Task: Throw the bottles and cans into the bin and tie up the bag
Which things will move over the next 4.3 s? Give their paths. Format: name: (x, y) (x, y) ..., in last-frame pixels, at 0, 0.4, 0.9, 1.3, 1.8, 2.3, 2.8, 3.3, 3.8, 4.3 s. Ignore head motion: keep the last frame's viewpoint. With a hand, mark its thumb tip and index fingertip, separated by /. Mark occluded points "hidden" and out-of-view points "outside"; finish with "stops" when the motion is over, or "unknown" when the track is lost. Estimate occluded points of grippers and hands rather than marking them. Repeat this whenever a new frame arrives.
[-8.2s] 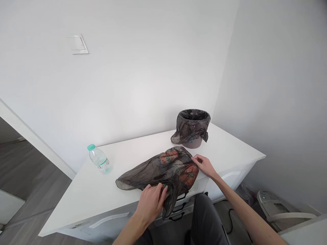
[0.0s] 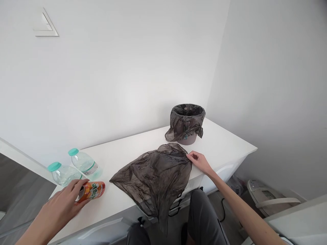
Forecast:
orange drink can: hidden (82, 195) (74, 201) (68, 202) stops

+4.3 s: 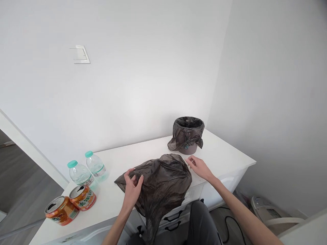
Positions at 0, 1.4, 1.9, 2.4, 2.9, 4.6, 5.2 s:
black plastic trash bag: (159, 185) (151, 190) (153, 188) (152, 188) (152, 181) (152, 193) (150, 185)
left hand: (143, 175)/(135, 170) (138, 194)/(140, 181) (128, 220)/(142, 199) (128, 210)/(139, 200) (129, 185)/(127, 171) unknown
right hand: (186, 162)/(188, 166) (172, 196)/(165, 176) (190, 194)/(174, 179) (186, 187)/(177, 182) (176, 172)/(178, 173) (151, 176)/(149, 177) (158, 203)/(152, 187)

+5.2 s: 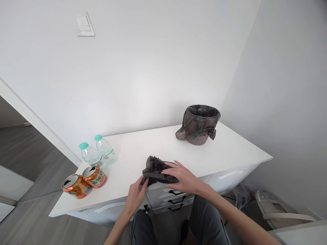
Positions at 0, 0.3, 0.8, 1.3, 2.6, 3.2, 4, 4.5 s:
black plastic trash bag: (157, 171) (159, 169) (159, 165) (158, 164) (214, 153) stops
small bin with black liner: (200, 125) (200, 125) (200, 125) (200, 125) (200, 125) (199, 125) (175, 134) (164, 142)
left hand: (147, 182)/(149, 181) (146, 172)/(150, 160) (154, 174)/(157, 166) (151, 175)/(154, 164) (144, 172)/(142, 165) stops
right hand: (166, 188)/(160, 173) (162, 161)/(160, 161) (151, 166)/(147, 160) (154, 166)/(151, 158) (207, 160)/(204, 151) (200, 120)/(201, 115) (179, 130)/(180, 129) (179, 149)/(182, 140)

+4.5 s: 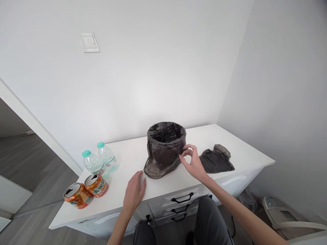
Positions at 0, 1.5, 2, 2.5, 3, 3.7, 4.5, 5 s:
clear bottle with teal cap: (107, 156) (107, 156) (107, 156) (107, 156) (107, 156) (107, 156) (166, 121) (163, 132)
left hand: (145, 180)/(143, 172) (145, 178)/(143, 171) (144, 178)/(142, 172) (144, 179)/(142, 172) (144, 180)/(142, 172) (109, 146)/(109, 140) (158, 111)/(157, 104) (164, 132)/(163, 127)
right hand: (181, 154)/(183, 146) (189, 165)/(188, 165) (188, 166)/(187, 166) (188, 166)/(187, 165) (188, 167)/(187, 166) (189, 167)/(188, 166) (189, 166)/(188, 165) (189, 164)/(188, 165)

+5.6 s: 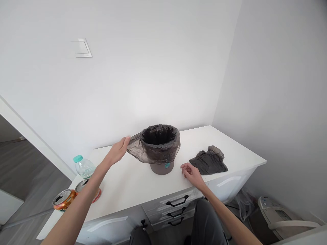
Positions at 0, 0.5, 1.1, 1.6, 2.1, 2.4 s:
clear bottle with teal cap: (86, 168) (87, 173) (161, 136) hidden hidden hidden
left hand: (129, 139)/(132, 139) (89, 158)/(89, 154) (157, 130)/(158, 127) (134, 145)/(137, 141) unknown

